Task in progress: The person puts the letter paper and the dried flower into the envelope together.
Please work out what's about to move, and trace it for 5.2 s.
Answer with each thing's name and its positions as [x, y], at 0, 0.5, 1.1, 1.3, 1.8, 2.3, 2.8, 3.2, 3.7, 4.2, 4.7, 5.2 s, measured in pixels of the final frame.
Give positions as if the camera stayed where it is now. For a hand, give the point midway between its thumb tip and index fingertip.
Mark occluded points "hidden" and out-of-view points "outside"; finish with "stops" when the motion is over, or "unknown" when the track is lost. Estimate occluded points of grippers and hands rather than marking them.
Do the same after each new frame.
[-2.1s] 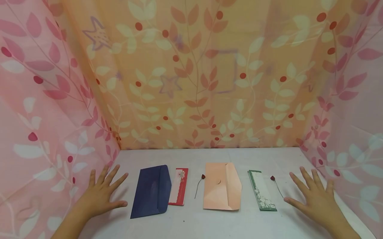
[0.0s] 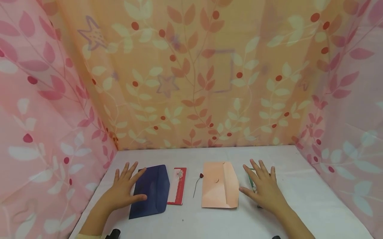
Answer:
left hand: [144, 184] [151, 186] [153, 188] [154, 189] [155, 192] [156, 192] unknown
right hand: [242, 179] [226, 181] [203, 184] [196, 185] [180, 187] [170, 189] [165, 191] [163, 193] [162, 197] stops

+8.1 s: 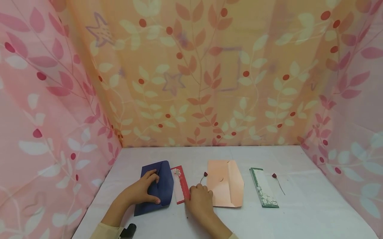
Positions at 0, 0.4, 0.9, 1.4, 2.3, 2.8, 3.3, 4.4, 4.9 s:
red-bordered letter paper: [180, 185] [180, 185] [181, 185] [181, 186] [180, 177] [177, 181] [173, 180] [170, 180] [169, 180]
right hand: [187, 198] [187, 199] [189, 197] [188, 195] [189, 188] [185, 190] [181, 188] [173, 189] [172, 183]

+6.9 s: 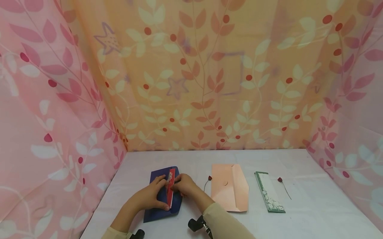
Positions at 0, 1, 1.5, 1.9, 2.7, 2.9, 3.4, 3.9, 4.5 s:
right hand: [171, 187] [170, 187] [168, 185] [167, 185] [167, 185] [166, 185] [168, 186] [173, 187] [180, 189]

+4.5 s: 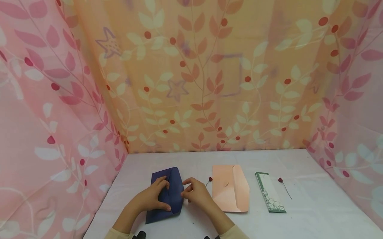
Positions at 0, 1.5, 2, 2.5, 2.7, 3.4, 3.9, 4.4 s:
dried red rose with stem: [206, 187] [206, 186] [206, 186] [206, 187] [206, 188] [208, 183] [202, 182] [196, 182]
right hand: [181, 190] [209, 177] [209, 180] [208, 182] [208, 182] [209, 174] [204, 173] [199, 171]

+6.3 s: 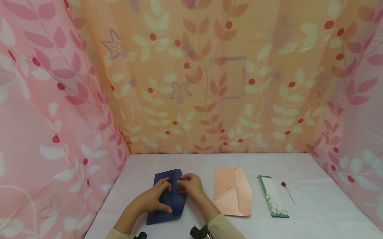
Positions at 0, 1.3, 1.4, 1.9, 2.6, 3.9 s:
right hand: [178, 182] [170, 186] [170, 187] [170, 188] [169, 188] [172, 189]

